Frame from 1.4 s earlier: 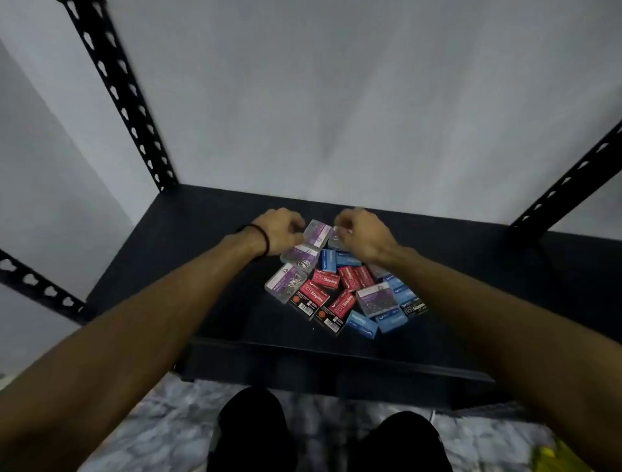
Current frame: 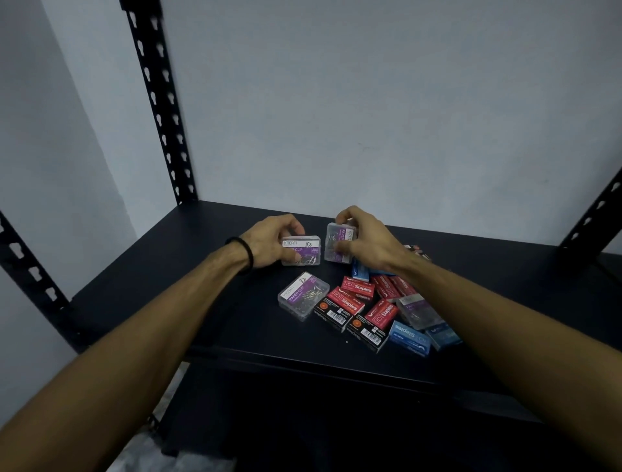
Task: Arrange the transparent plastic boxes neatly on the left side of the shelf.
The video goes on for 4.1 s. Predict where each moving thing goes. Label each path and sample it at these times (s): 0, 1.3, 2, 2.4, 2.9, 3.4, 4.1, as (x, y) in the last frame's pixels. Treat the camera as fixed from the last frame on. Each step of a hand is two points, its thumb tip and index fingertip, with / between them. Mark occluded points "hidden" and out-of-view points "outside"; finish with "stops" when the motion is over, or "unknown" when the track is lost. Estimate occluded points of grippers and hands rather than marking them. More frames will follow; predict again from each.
clear paper clip box with purple label: (301, 250) (225, 223) stops
clear paper clip box with purple label: (339, 243) (266, 225) (257, 222) (260, 222) (270, 224) stops
clear paper clip box with purple label: (303, 295) (303, 295) (303, 295) (303, 295) (303, 295) (308, 292) (324, 257)
left hand: (300, 259)/(301, 237) (225, 232)/(230, 214) (224, 230)/(228, 210) (224, 226)/(217, 193) (292, 236)/(288, 224) (319, 298)/(304, 286) (320, 270)/(336, 237)
right hand: (335, 243)/(339, 223) (278, 228)/(267, 209) (268, 225)/(259, 206) (273, 227)/(277, 196) (349, 214)/(348, 202) (376, 248)/(380, 229) (374, 256)/(373, 231)

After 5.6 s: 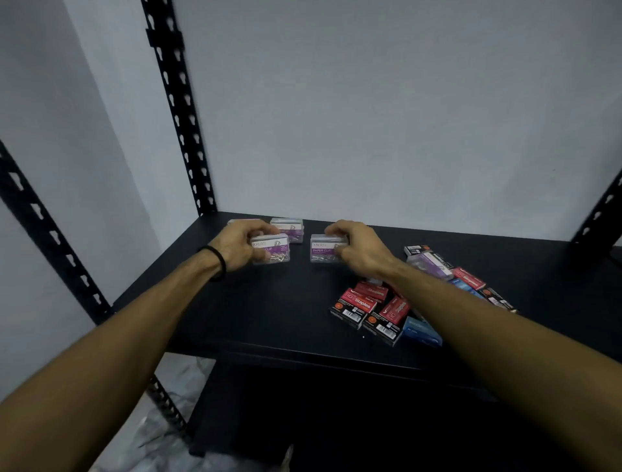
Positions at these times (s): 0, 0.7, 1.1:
clear paper clip box with purple label: (271, 248) (244, 249) (259, 249)
clear paper clip box with purple label: (328, 248) (290, 251) (306, 249)
left hand: (267, 259)/(277, 237) (243, 258)/(252, 234) (256, 258)/(266, 234)
right hand: (341, 249)/(329, 230) (297, 252)/(290, 232) (310, 252)/(303, 232)

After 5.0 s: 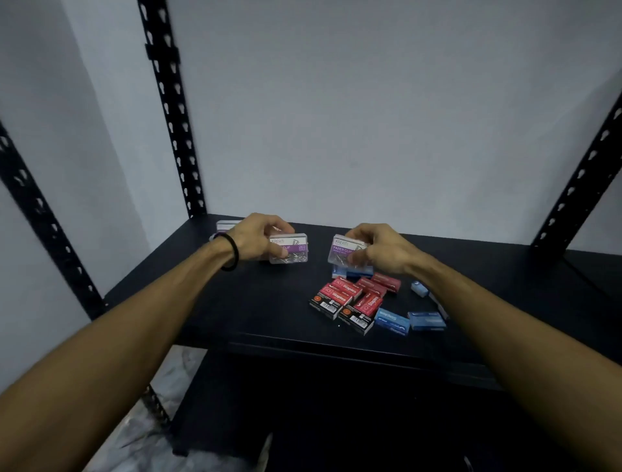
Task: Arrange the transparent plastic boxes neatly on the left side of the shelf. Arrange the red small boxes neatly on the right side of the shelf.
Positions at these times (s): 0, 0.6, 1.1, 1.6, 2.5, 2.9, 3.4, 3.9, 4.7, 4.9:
clear paper clip box with purple label: (289, 248) (217, 265) stops
clear paper clip box with purple label: (348, 251) (270, 271) (265, 267) stops
small red staples box: (371, 287) (371, 287) (371, 287) (371, 287) (371, 287) (371, 287) (372, 287) (370, 284) (402, 258) (429, 253)
small red staples box: (386, 281) (386, 281) (386, 281) (386, 281) (386, 281) (386, 281) (385, 279) (389, 278) (447, 249) (479, 255)
left hand: (285, 256)/(290, 236) (214, 272)/(219, 253) (209, 275)/(218, 253) (210, 274)/(220, 254) (254, 224)/(254, 207) (360, 267)/(363, 257) (369, 283)/(369, 274) (368, 287)/(370, 274) (398, 263)/(400, 256) (421, 255)/(425, 250)
right hand: (349, 258)/(346, 243) (272, 276)/(267, 258) (263, 273)/(260, 250) (263, 272)/(259, 250) (319, 251)/(320, 233) (390, 259)/(383, 251) (382, 280)/(385, 275) (388, 283)/(388, 271) (447, 254)/(451, 250) (477, 259)/(479, 253)

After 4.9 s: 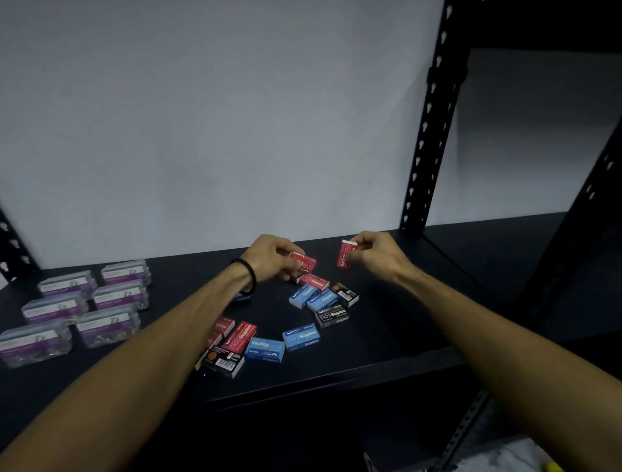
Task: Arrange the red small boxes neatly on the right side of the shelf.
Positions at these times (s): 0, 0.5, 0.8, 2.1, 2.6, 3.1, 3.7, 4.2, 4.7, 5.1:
small red staples box: (302, 262) (335, 261) (340, 259) (356, 261) stops
small red staples box: (346, 254) (369, 260) (371, 256) (382, 256) stops
small red staples box: (206, 336) (206, 336) (206, 336) (206, 336) (206, 336) (206, 336) (206, 336) (205, 330) (201, 325) (222, 295)
small red staples box: (223, 326) (223, 326) (223, 326) (223, 326) (223, 326) (223, 326) (215, 321) (222, 315) (236, 310) (272, 288)
left hand: (295, 266)/(300, 259) (335, 260)/(341, 249) (336, 262)/(351, 246) (357, 262)/(356, 254) (308, 241)/(302, 232) (219, 282)/(220, 274) (202, 335)/(202, 321) (202, 339)/(194, 321) (198, 330)/(202, 317) (219, 301)/(221, 288)
right hand: (346, 258)/(348, 252) (371, 262)/(367, 256) (375, 260)/(365, 249) (391, 256)/(377, 250) (376, 240)/(371, 229) (261, 285)/(254, 282) (215, 323)/(224, 324) (224, 320)/(228, 310) (238, 310)/(235, 306) (283, 287)/(271, 285)

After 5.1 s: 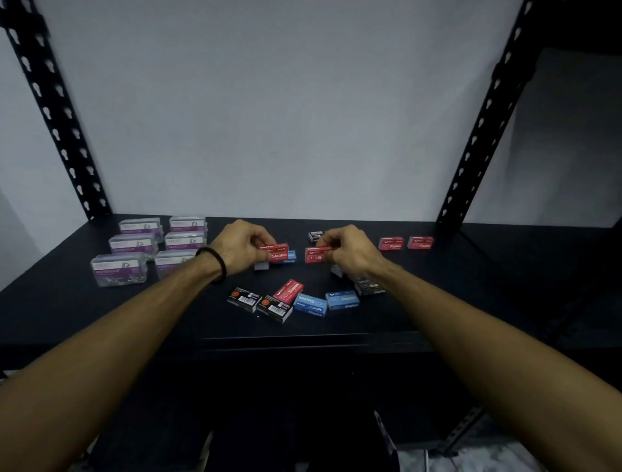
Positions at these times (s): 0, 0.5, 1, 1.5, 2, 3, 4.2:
small red staples box: (275, 253) (364, 246) (398, 253) stops
small red staples box: (318, 255) (417, 247) (434, 256) (431, 255) (427, 254) (428, 253) (433, 253)
left hand: (272, 259)/(274, 247) (361, 251)/(364, 242) (395, 258)/(396, 247) (396, 257)/(396, 248) (396, 255)/(397, 247) (364, 229)/(359, 216) (302, 289)/(289, 285)
right hand: (328, 255)/(318, 252) (428, 247)/(417, 244) (445, 257)/(435, 254) (440, 254)/(431, 252) (433, 253)/(426, 247) (436, 244)/(435, 235) (359, 253)/(360, 261)

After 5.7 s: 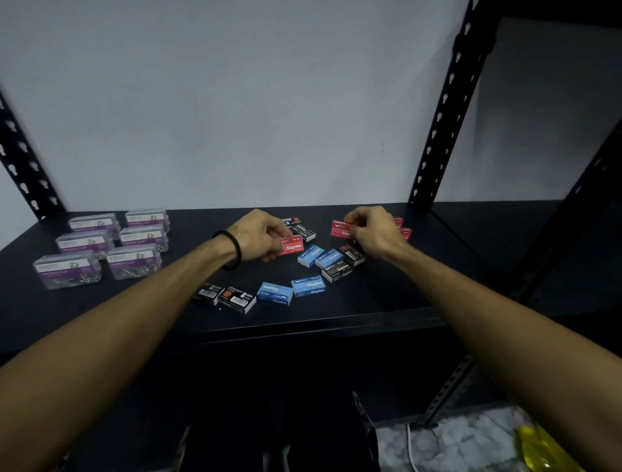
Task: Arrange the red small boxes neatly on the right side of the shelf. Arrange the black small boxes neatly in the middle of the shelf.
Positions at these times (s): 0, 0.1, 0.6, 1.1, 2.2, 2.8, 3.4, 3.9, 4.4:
small red staples box: (290, 244) (304, 240) (371, 236) (379, 248) stops
small red staples box: (343, 230) (357, 229) (415, 241) (413, 246) (408, 245) stops
left hand: (279, 248)/(290, 239) (294, 243)/(303, 234) (362, 239)/(364, 228) (375, 250)/(376, 238) (376, 249)/(374, 236) (315, 217)/(313, 211) (285, 224)/(282, 211) (285, 221)/(284, 223) (274, 214)/(277, 216)
right hand: (355, 228)/(346, 219) (368, 227)/(360, 219) (427, 241)/(414, 237) (419, 244)/(410, 240) (419, 246)/(408, 234) (386, 215)/(383, 207) (304, 221)/(310, 227) (300, 231)/(312, 231) (312, 237)/(306, 229)

